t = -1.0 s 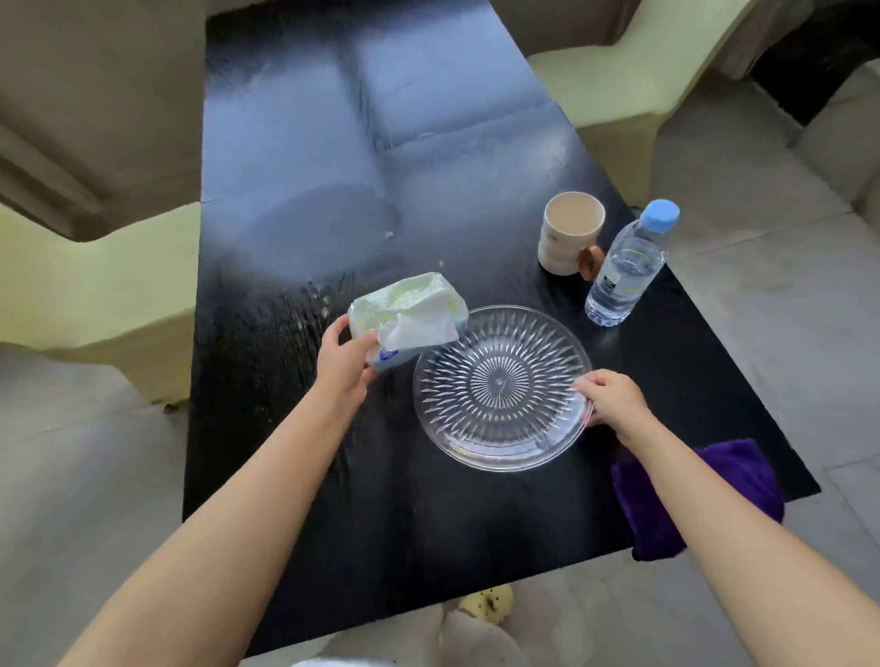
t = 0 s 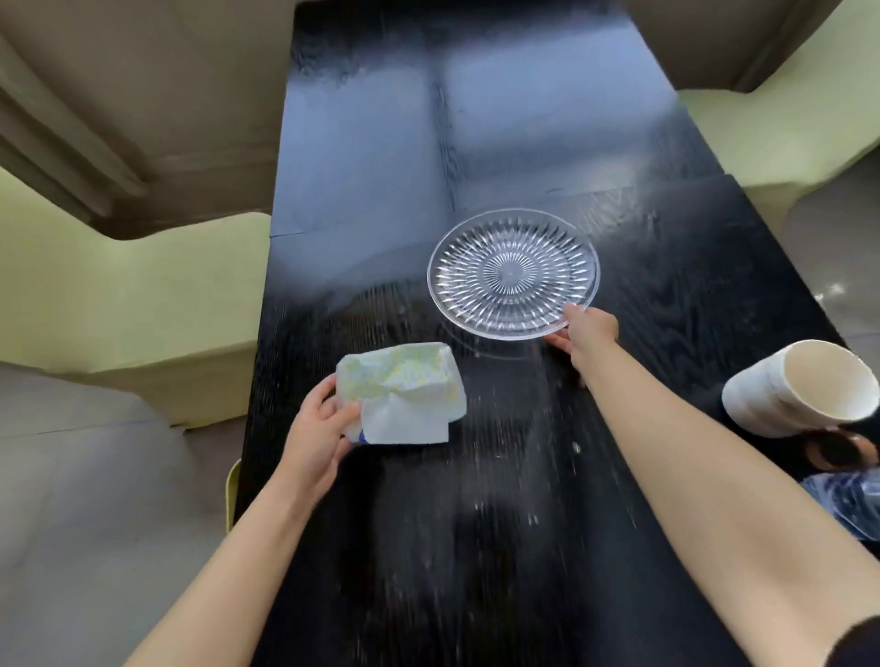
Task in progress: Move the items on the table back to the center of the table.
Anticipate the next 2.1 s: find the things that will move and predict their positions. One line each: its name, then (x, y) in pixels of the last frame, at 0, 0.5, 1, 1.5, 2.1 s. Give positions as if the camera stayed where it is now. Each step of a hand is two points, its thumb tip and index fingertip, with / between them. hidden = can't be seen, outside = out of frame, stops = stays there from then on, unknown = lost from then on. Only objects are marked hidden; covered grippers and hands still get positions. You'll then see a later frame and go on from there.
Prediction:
green and white tissue pack: (401, 392) (519, 391) (562, 384) (546, 393) (546, 393)
white mug with brown handle: (797, 391) (797, 391) (797, 391) (797, 391) (749, 416)
water bottle with blue cap: (850, 501) (850, 501) (850, 501) (850, 501) (877, 480)
left hand: (360, 403)/(345, 375) (492, 396)/(468, 372) (546, 398)/(521, 348) (806, 434)/(744, 327) (784, 453)/(722, 381)
right hand: (562, 309)/(559, 310) (564, 393)/(566, 392) (647, 449)/(651, 433) (855, 553)/outside (860, 527)/outside

